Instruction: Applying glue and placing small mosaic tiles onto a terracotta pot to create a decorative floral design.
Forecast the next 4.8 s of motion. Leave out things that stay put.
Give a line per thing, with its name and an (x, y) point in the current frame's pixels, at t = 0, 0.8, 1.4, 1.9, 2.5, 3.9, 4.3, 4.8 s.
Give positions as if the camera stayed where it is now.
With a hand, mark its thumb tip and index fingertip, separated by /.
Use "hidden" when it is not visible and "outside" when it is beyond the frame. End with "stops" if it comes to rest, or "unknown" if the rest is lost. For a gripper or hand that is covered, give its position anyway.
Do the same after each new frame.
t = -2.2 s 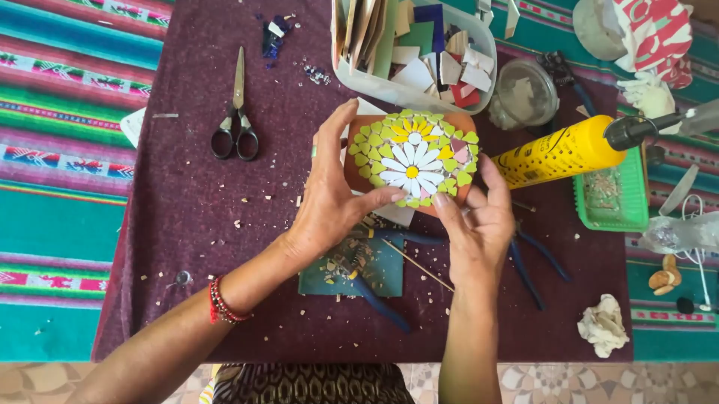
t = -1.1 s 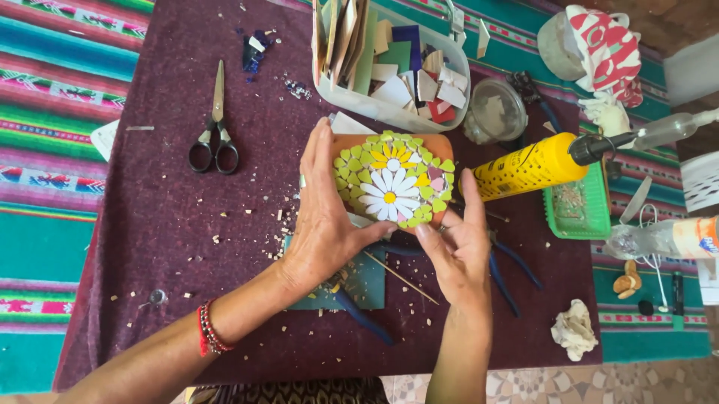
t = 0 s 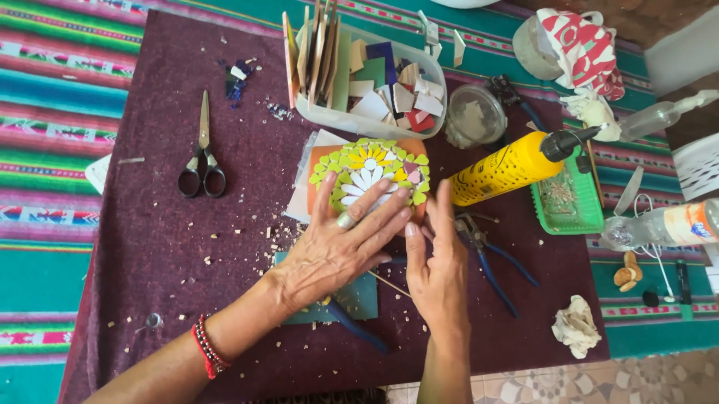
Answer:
left hand: (389, 252)/(410, 208) (398, 249)/(414, 185) (393, 246)/(415, 195) (386, 248)/(412, 197) (362, 238)/(358, 159) (377, 243)/(373, 172) (359, 242)/(302, 148) (365, 248)/(315, 149)
right hand: (412, 229)/(445, 184) (410, 238)/(460, 199) (417, 226)/(428, 184) (423, 217)/(430, 179) (404, 218)/(434, 177) (372, 223)/(389, 181) (383, 227)/(430, 180) (393, 235)/(475, 192)

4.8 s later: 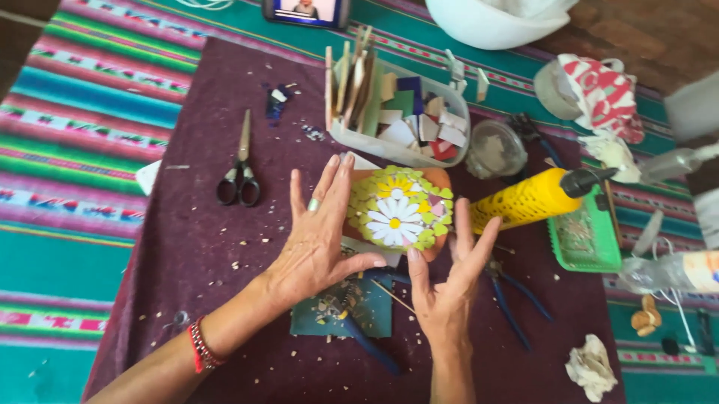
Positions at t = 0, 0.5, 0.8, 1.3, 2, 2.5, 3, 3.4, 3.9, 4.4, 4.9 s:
terracotta pot with daisy mosaic: (397, 209) (394, 210) (394, 210) (394, 212) (399, 201) (399, 198) (389, 188) (394, 183) stops
left hand: (386, 265)/(349, 169) (406, 283)/(409, 208) (403, 285)/(397, 202) (374, 256)/(380, 176) (361, 247)/(367, 166) (383, 267)/(353, 175) (390, 253)/(368, 180) (364, 240)/(401, 205) (380, 240)/(354, 177) (376, 240)/(353, 179) (371, 240)/(365, 181)
right hand: (414, 254)/(496, 220) (429, 255)/(490, 220) (423, 255)/(485, 220) (411, 244)/(484, 217) (443, 220)/(446, 181) (447, 179)/(431, 146) (434, 182)/(450, 143) (383, 243)/(390, 201) (405, 246)/(429, 203) (401, 245)/(426, 201) (399, 244)/(430, 201)

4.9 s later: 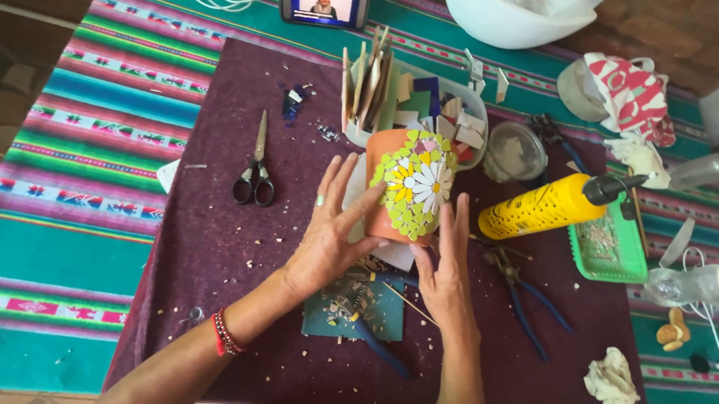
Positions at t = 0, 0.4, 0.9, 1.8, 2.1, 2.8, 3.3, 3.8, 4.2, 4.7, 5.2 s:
terracotta pot with daisy mosaic: (410, 186) (410, 186) (409, 185) (418, 182) (422, 188) (433, 188) (434, 188) (436, 189) (453, 198) (435, 195) (431, 195)
left hand: (386, 242)/(381, 182) (387, 244)/(361, 176) (387, 240)/(372, 182) (386, 233)/(412, 217) (387, 231)/(421, 213) (410, 248)/(423, 211) (409, 241)/(443, 227) (407, 237)/(448, 231) (453, 210)/(431, 121) (436, 182)/(435, 103) (409, 170)/(401, 92)
right hand: (413, 247)/(446, 204) (417, 247)/(453, 207) (412, 248)/(451, 205) (428, 243)/(417, 230) (416, 251)/(447, 222) (412, 255)/(452, 213) (404, 259)/(451, 210) (419, 253)/(451, 213) (484, 206)/(539, 150) (458, 196)/(506, 144) (464, 183)/(506, 121)

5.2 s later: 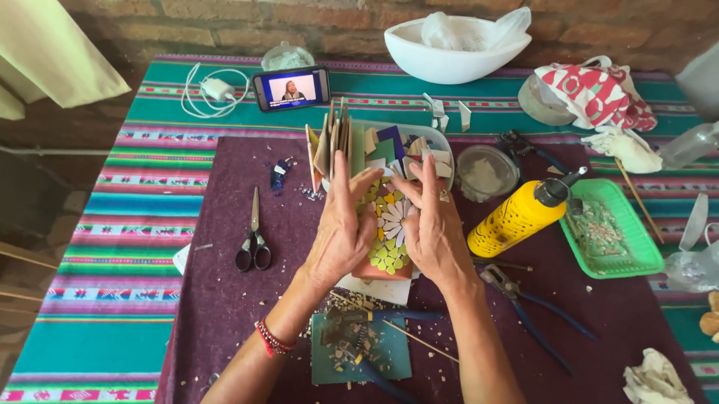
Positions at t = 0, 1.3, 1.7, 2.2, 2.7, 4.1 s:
terracotta pot with daisy mosaic: (385, 228) (367, 231) (368, 231) (369, 230) (367, 230) (380, 227)
left hand: (367, 210)/(337, 151) (349, 209)/(324, 150) (348, 209)/(325, 148) (347, 210)/(334, 148) (347, 211)/(330, 148) (377, 179)/(389, 173)
right hand: (414, 212)/(427, 154) (395, 204)/(413, 150) (402, 206)/(426, 155) (400, 205)/(415, 158) (402, 205)/(420, 154) (407, 172)/(393, 172)

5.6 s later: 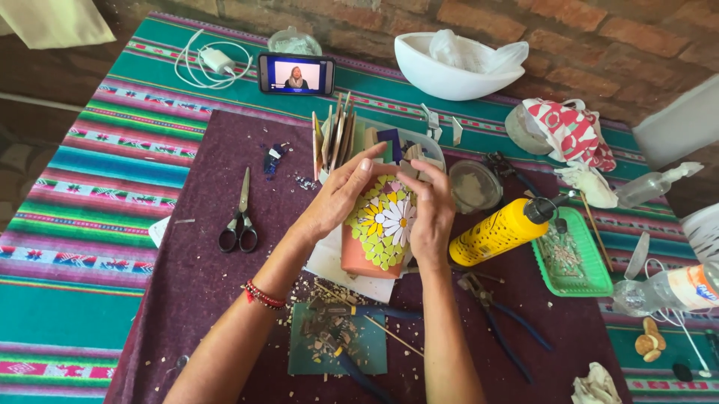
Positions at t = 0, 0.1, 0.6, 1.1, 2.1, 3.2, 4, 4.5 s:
left hand: (367, 158)/(385, 141) (368, 159)/(386, 140) (366, 158)/(383, 141) (366, 159)/(397, 158) (352, 199)/(341, 155) (344, 197)/(347, 144) (340, 205)/(322, 140) (346, 206)/(334, 146)
right hand: (423, 188)/(401, 175) (417, 192)/(397, 181) (409, 203)/(396, 182) (399, 211)/(387, 187) (392, 216)/(378, 187) (376, 216)/(368, 194) (386, 214)/(377, 193) (372, 216)/(364, 198)

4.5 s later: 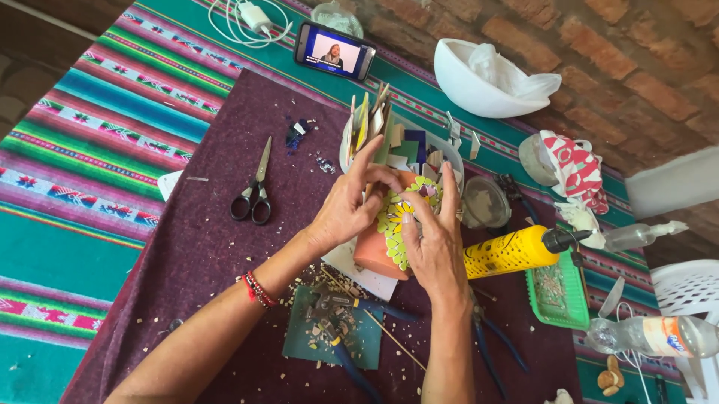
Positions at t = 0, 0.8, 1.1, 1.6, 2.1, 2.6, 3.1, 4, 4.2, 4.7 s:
terracotta pot with daisy mosaic: (397, 224) (398, 224) (397, 223) (413, 223) (430, 228) (440, 232) (441, 235) (426, 229) stops
left hand: (377, 197)/(382, 136) (375, 196)/(380, 135) (377, 207)/(404, 159) (379, 205)/(408, 157) (420, 277)/(422, 191) (424, 295)/(420, 190) (457, 270)/(468, 165) (410, 302)/(442, 202) (406, 288)/(440, 200) (408, 281)/(443, 190)
right hand: (408, 214)/(400, 194) (429, 222)/(426, 196) (414, 240)/(410, 207) (476, 246)/(501, 206) (457, 267)/(491, 243) (457, 258)/(504, 235) (449, 250)/(493, 219) (409, 276)/(415, 272) (414, 276)/(416, 275) (418, 274)/(418, 270)

